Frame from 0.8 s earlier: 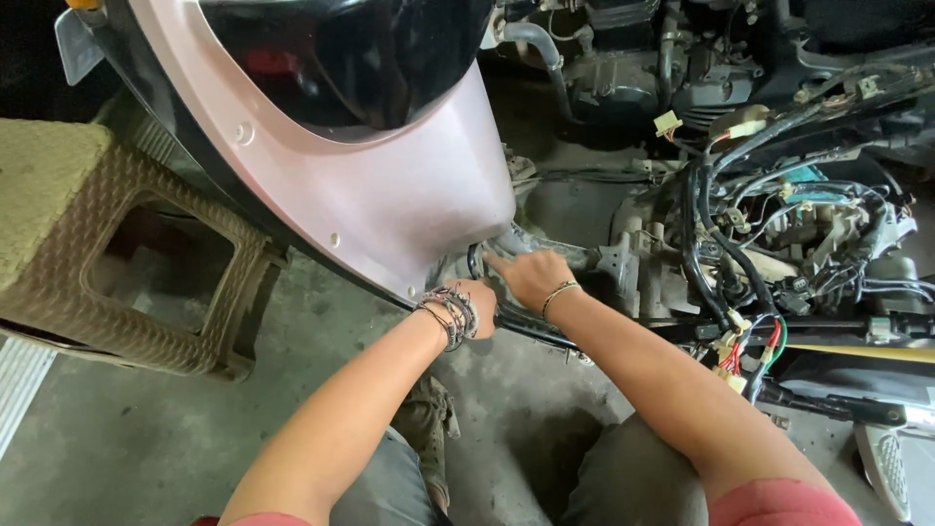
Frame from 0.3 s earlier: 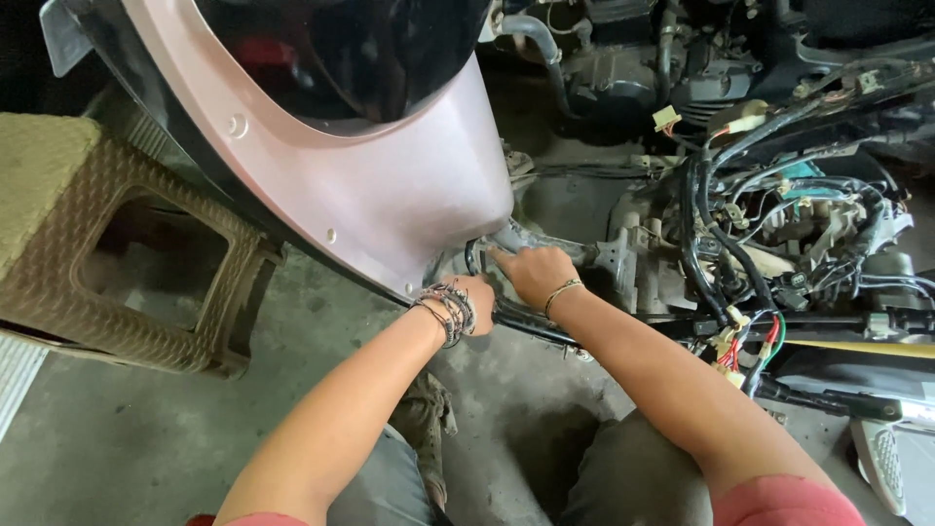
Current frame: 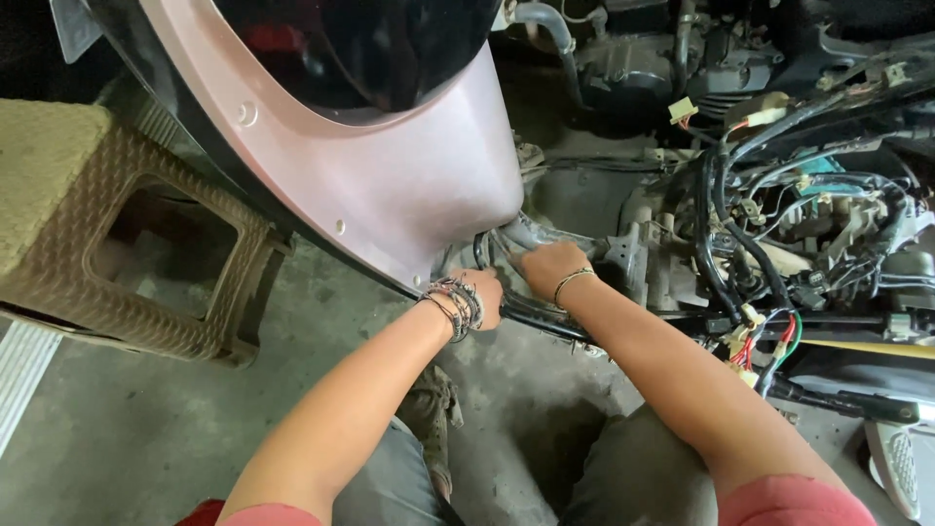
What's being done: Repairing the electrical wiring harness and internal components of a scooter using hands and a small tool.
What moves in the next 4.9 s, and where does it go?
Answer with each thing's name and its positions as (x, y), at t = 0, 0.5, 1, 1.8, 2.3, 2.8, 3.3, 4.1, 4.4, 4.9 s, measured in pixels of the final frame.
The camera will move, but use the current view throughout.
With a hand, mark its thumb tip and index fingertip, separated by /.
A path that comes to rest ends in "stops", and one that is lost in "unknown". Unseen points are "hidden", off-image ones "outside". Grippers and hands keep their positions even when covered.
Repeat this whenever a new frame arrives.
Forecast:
small pale stick-like tool: (507, 254) (515, 261) (514, 245) (516, 238) (527, 248) (516, 260) hidden hidden hidden hidden
left hand: (495, 292)/(479, 305) (501, 308)/(482, 305) (506, 306)/(491, 311) (502, 316)/(489, 303) stops
right hand: (538, 264)/(538, 271) (547, 256)/(544, 256) (544, 245)/(547, 251) (542, 240)/(537, 240) (549, 243)/(553, 243) (544, 248)/(552, 255) (544, 262)/(551, 268) (548, 271)/(557, 276) (552, 262)/(560, 268) (552, 266)/(559, 276)

